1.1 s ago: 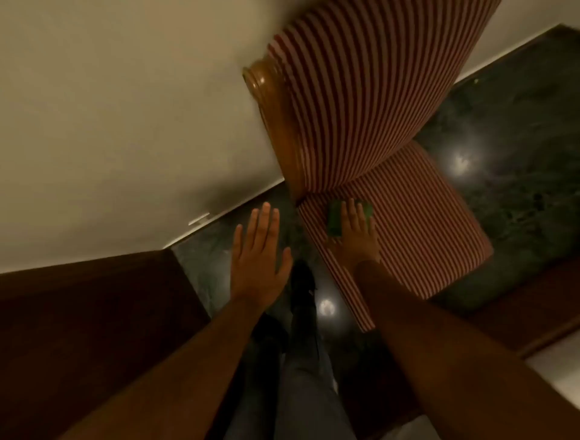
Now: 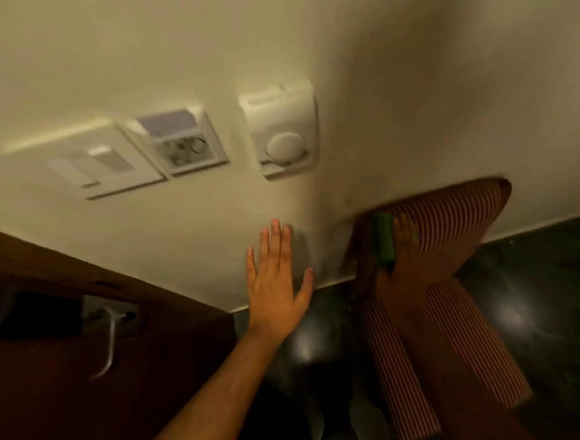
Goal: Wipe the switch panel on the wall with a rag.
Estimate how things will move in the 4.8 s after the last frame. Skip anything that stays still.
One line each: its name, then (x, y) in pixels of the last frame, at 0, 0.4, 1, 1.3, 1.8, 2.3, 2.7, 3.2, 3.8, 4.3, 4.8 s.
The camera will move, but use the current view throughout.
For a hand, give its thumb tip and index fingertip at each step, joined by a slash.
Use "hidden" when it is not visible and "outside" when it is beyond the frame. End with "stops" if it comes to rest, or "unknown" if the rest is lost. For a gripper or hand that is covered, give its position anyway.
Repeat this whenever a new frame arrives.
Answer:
green rag: (393, 238) (349, 106) (175, 111) (201, 170) (200, 181) (209, 178) (169, 182) (161, 185) (174, 177) (216, 168) (183, 173)
left hand: (305, 265)/(277, 224) (112, 172)/outside (10, 9)/outside outside (2, 7)/outside outside outside outside outside outside outside
right hand: (384, 259)/(397, 222) (330, 138)/(379, 36) (188, 146)/(156, 56) (202, 189)/(183, 147) (201, 198)/(185, 165) (221, 194)/(195, 160) (187, 196)/(141, 165) (180, 198)/(138, 166) (181, 193)/(153, 154) (221, 182)/(207, 145) (190, 187)/(165, 155)

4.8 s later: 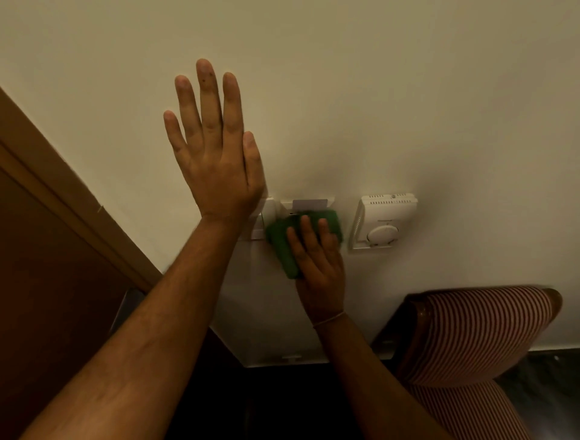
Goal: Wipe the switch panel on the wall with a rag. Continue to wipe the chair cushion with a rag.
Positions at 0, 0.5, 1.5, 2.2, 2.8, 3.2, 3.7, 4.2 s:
green rag: (301, 239) (286, 245) (304, 250) (318, 243) (306, 245) (328, 246) (506, 99) (486, 302)
left hand: (237, 130)/(209, 77) (236, 130)/(208, 76) (230, 129)/(205, 77) (230, 128)/(205, 77) (233, 126)/(202, 73) (239, 134)/(204, 74) (263, 112)/(184, 17) (426, 314)/(417, 270)
right hand: (297, 248)/(300, 225) (290, 251)/(277, 232) (304, 255)/(299, 234) (314, 248)/(317, 227) (305, 249)/(302, 228) (327, 255)/(326, 228) (483, 128)/(515, 69) (475, 318)/(484, 286)

